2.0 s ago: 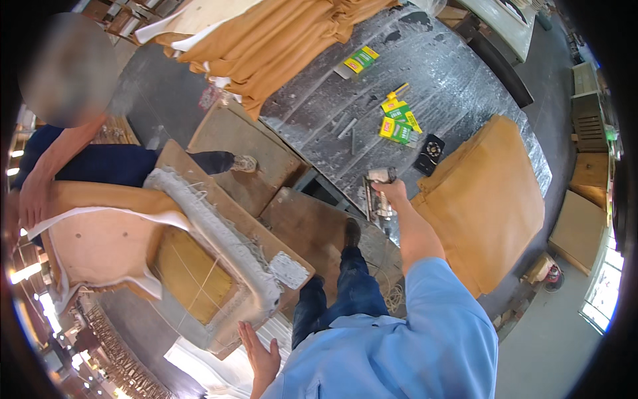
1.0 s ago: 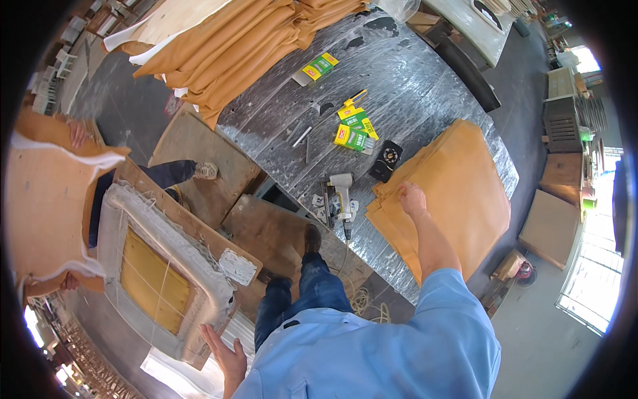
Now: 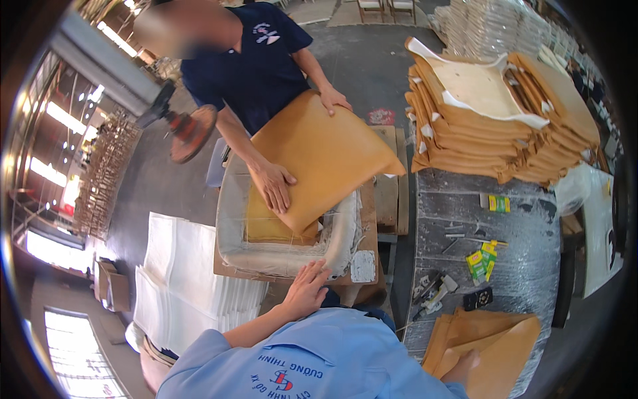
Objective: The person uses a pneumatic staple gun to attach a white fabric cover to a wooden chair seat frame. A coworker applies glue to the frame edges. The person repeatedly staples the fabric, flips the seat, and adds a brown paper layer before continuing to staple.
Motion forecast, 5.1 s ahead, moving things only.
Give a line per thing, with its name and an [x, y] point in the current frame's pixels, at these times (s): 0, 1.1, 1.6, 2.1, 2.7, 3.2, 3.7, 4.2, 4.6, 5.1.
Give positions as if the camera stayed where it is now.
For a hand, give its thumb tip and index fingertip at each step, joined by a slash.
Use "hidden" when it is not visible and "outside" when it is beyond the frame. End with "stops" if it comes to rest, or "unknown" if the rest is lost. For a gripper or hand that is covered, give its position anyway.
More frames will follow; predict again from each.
tan leather cover sheet: [488, 354] [459, 371] hidden hidden [380, 375] [310, 329] [297, 311] [204, 191] [192, 127] [200, 130]
padded square seat mold on wooden base: [289, 219] [289, 219] [276, 203] [270, 206] [254, 211] [226, 214] [144, 212] stops
left hand: [324, 290]/[329, 270] [325, 292]/[342, 279] [313, 295]/[326, 282] [319, 285]/[323, 259] [272, 282]/[272, 262] [261, 269]/[263, 253] [284, 264]/[300, 271] [207, 157]/[218, 154] [162, 89]/[172, 85] [175, 124]/[184, 122]

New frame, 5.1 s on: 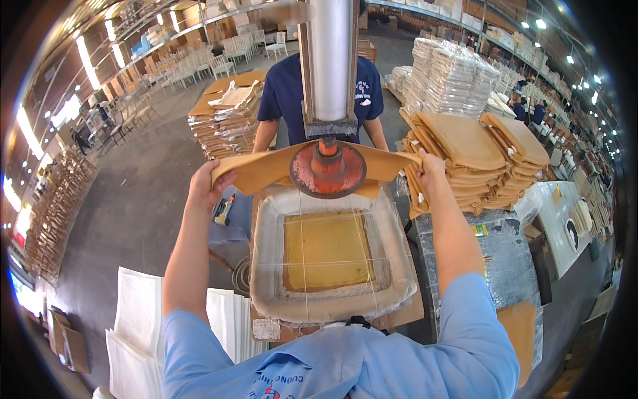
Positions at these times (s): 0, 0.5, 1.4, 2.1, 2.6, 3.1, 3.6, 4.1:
tan leather cover sheet: [314, 168] [331, 260] [328, 264] [323, 262] [310, 273] [309, 267] [313, 263] [312, 261]
plywood seat board with white padding: [211, 319] [211, 319] [211, 319] [211, 319] [211, 319] [211, 319] [161, 337] [164, 331]
left hand: [215, 157]/[224, 158] [237, 299]/[243, 292] [252, 309]/[255, 307] [252, 308]/[255, 307] [243, 316]/[244, 316] [259, 374]/[242, 369] [222, 362]/[213, 349] [228, 356]/[222, 340]
right hand: [419, 143]/[420, 152] [424, 266]/[423, 272] [418, 289]/[417, 295] [390, 288]/[396, 284] [317, 322]/[320, 314] [341, 314]/[344, 307] [346, 315]/[350, 309] [344, 315]/[350, 310]

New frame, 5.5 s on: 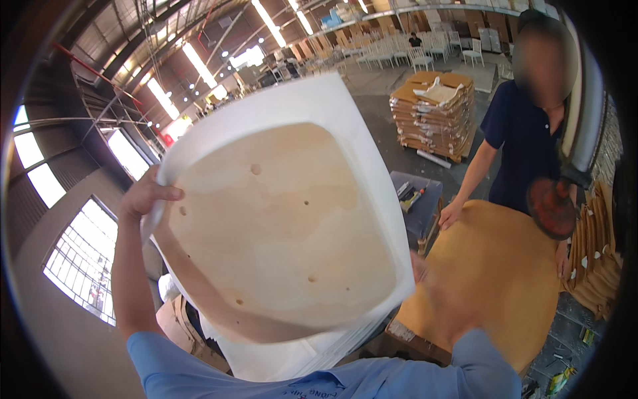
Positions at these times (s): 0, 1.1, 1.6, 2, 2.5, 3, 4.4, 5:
plywood seat board with white padding: [279, 219] [473, 247] [490, 259] [493, 271] [484, 285] [480, 289] [483, 286] [478, 288]
left hand: [179, 199]/[185, 178] [435, 338]/[440, 332] [405, 260]/[419, 253] [396, 261]/[414, 256] [410, 286]/[412, 280] [411, 301]/[409, 295] [413, 300]/[406, 291] [393, 289]/[394, 291]
right hand: [393, 245]/[376, 249] [521, 325]/[514, 315] [539, 315]/[529, 305] [533, 320]/[529, 313] [515, 332]/[529, 321] [510, 335]/[520, 331] [510, 337]/[521, 340] [524, 349]/[522, 349]

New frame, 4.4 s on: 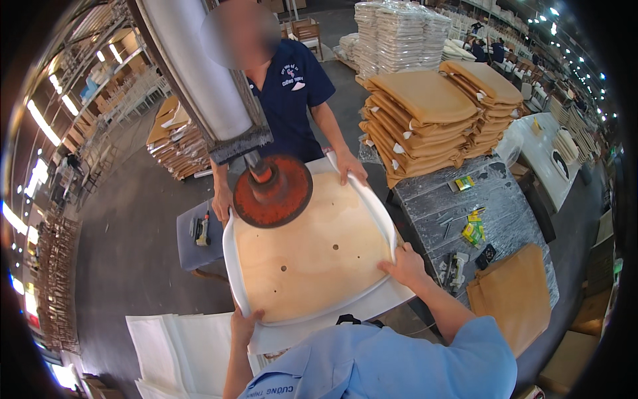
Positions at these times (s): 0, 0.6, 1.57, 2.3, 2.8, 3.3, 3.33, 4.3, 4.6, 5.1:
tan leather cover sheet: [236, 263] [236, 263] [236, 263] [236, 263] [236, 263] [236, 263] [236, 263] [402, 272] [391, 252] [402, 258]
left hand: [260, 310]/[251, 304] [238, 314]/[242, 313] [247, 313]/[258, 321] [245, 269]/[246, 271] [289, 292]/[280, 268] [284, 286]/[280, 265] [285, 282]/[281, 262] [403, 274]/[408, 277] [392, 272]/[398, 275] [387, 271]/[392, 274]
right hand: [378, 266]/[395, 256] [406, 258]/[405, 259] [404, 256]/[404, 266] [350, 233]/[351, 229] [333, 274]/[332, 250] [334, 266]/[335, 249] [338, 262]/[339, 247] [402, 267]/[404, 271] [388, 277]/[387, 277] [393, 285]/[384, 281]

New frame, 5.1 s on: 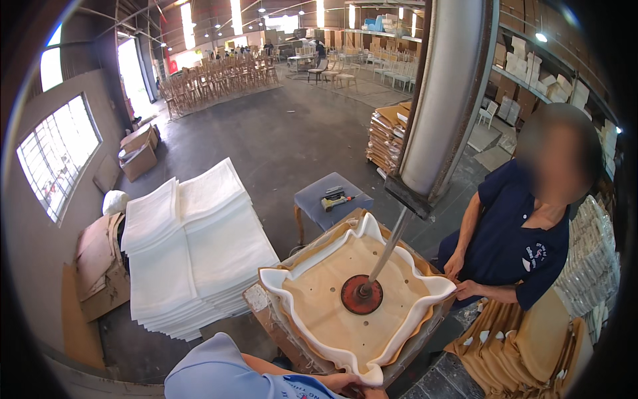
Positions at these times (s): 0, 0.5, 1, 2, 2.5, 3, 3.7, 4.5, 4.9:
tan leather cover sheet: [377, 386] [364, 380] [365, 386] [294, 287] [289, 296] [273, 278] [292, 328] [300, 340] [306, 337]
left hand: [361, 378]/[359, 383] [363, 378]/[363, 380] [330, 351]/[330, 357] [288, 285]/[294, 290] [292, 298]/[285, 302] [277, 275]/[266, 281] [288, 314]/[281, 329] [291, 310]/[283, 327] [294, 296]/[285, 311]
right hand: [348, 387]/[350, 378] [354, 389]/[359, 382] [370, 384]/[365, 397] [292, 305]/[287, 310] [296, 305]/[286, 304] [273, 284]/[267, 293] [316, 345]/[301, 343] [344, 370]/[324, 372] [352, 364]/[335, 369]

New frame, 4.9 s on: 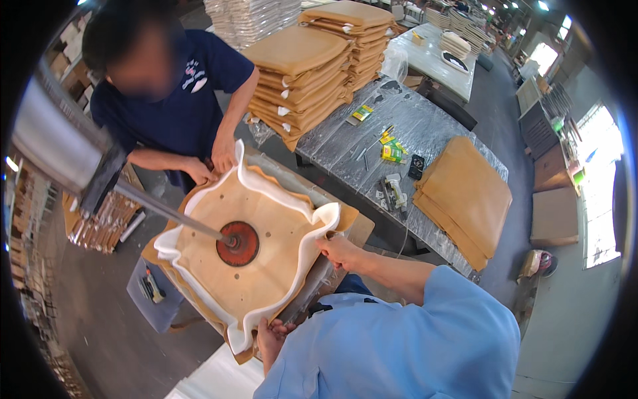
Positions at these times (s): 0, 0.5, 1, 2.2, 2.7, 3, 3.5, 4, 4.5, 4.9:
pneumatic staple gun: [394, 193] [394, 193] [385, 193] [364, 174] [367, 171] [368, 166] [377, 213] [395, 201] [415, 191] [446, 214]
tan leather cover sheet: [297, 292] [297, 285] [308, 267] stops
left hand: [258, 317]/[277, 322] [284, 310]/[293, 314] [346, 242]/[346, 247] [360, 180]/[358, 182] [372, 184]/[363, 174] [384, 187]/[372, 171] [395, 229]/[374, 201] [412, 253]/[400, 239] [417, 243]/[394, 215] [451, 254]/[429, 223]
right hand: [313, 239]/[323, 253] [367, 224]/[365, 234] [387, 201]/[393, 195] [359, 169]/[364, 170] [374, 168]/[371, 161] [379, 174]/[376, 167] [384, 195]/[378, 197] [413, 169]/[397, 185] [434, 165]/[415, 173] [459, 214]/[435, 203]

